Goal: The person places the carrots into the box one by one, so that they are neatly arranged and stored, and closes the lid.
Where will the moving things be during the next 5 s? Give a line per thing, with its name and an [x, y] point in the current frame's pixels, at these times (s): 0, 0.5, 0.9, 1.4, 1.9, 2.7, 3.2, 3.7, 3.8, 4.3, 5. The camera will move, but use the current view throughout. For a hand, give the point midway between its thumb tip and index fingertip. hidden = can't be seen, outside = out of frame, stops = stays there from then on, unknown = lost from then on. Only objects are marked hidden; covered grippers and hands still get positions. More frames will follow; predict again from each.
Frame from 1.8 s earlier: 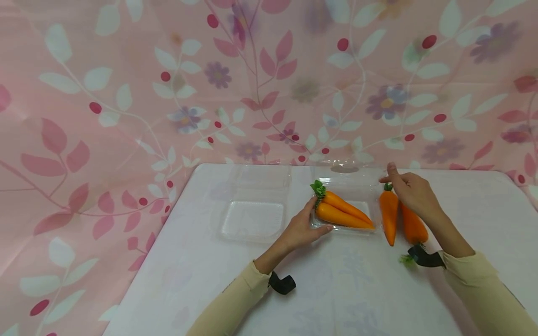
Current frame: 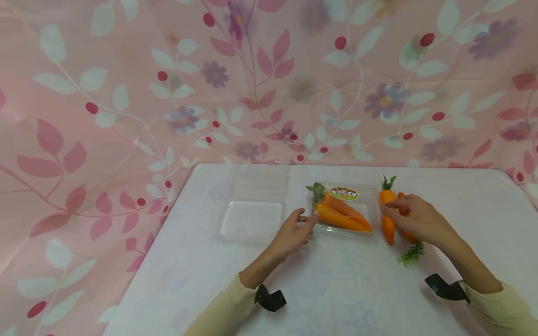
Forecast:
clear plastic clamshell box with label: [344, 208] [344, 208] [344, 209] [343, 209] [344, 210] [344, 206] [347, 193] [346, 181] [346, 180] [345, 174] [345, 174]
left hand: [310, 212] [310, 214] [312, 217] [312, 220] [313, 223] [312, 222] [317, 227] [319, 230] [319, 230] [320, 230] [317, 224]
right hand: [382, 211] [382, 215] [381, 223] [377, 232] [377, 236] [377, 229] [381, 209] [380, 193] [379, 192] [378, 186] [386, 185]

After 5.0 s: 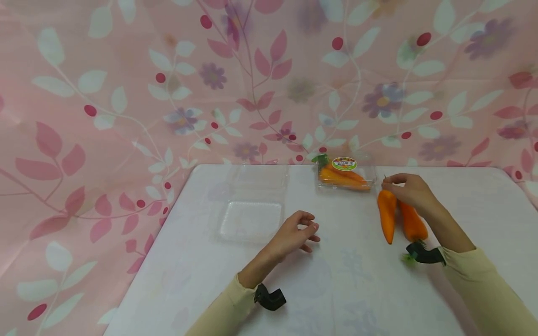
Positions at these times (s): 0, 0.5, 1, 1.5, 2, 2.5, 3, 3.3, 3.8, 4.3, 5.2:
clear plastic clamshell box: [254, 205] [254, 205] [254, 205] [254, 205] [254, 205] [254, 205] [254, 204] [255, 205] [256, 205] [265, 208] [274, 212]
left hand: [316, 223] [293, 208] [261, 198] [240, 195] [222, 194] [215, 198] [215, 204] [213, 206] [216, 207] [225, 213] [233, 220]
right hand: [384, 184] [380, 193] [382, 198] [383, 199] [382, 201] [383, 202] [384, 204] [385, 205] [388, 206] [392, 207] [391, 209]

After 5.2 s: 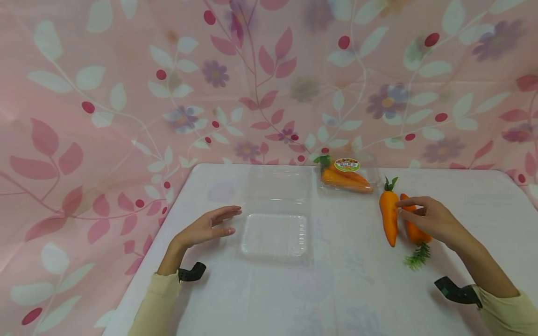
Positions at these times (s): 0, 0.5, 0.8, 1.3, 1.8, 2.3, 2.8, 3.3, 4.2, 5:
dark orange toy carrot with frilly leaves: [414, 224] [414, 224] [414, 224] [414, 224] [414, 224] [415, 222] [418, 223] [426, 223] [433, 222] [434, 224]
right hand: [396, 211] [400, 209] [407, 208] [409, 210] [413, 215] [417, 220] [420, 221] [426, 221] [437, 224] [440, 225]

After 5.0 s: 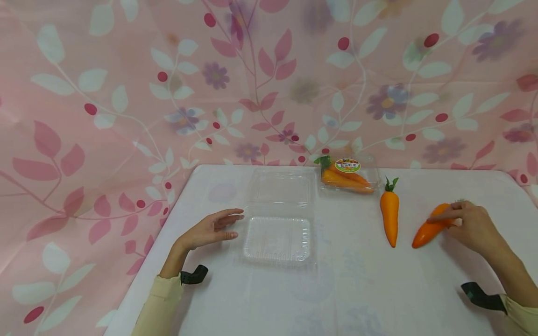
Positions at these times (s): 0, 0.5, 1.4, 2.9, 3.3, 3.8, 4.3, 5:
dark orange toy carrot with frilly leaves: [434, 224] [431, 223] [433, 222] [431, 216] [423, 212] [398, 206] [367, 205] [328, 213]
right hand: [441, 226] [438, 227] [446, 220] [436, 219] [428, 216] [402, 210] [368, 210] [330, 217]

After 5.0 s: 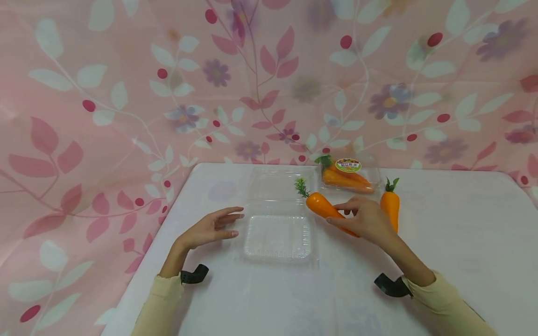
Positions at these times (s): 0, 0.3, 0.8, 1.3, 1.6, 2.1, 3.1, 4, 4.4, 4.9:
dark orange toy carrot with frilly leaves: [329, 213] [314, 214] [295, 215] [282, 223] [276, 229] [276, 242] stops
right hand: [330, 217] [316, 219] [297, 221] [283, 229] [277, 235] [275, 247] [283, 236] [313, 220] [328, 216] [349, 213]

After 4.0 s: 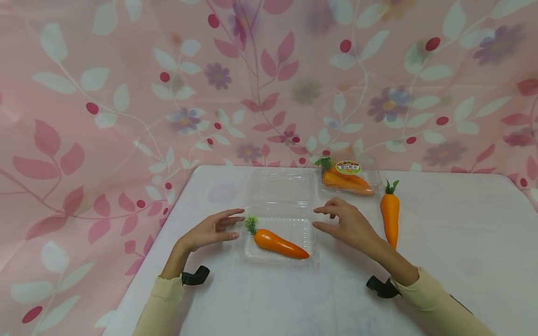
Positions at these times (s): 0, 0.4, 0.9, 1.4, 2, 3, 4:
orange toy carrot with pointed leaves: [390, 218] [390, 218] [390, 218] [390, 218] [390, 218] [391, 217] [403, 216]
right hand: [313, 221] [329, 218] [349, 215] [371, 212] [383, 210] [395, 213] [407, 218]

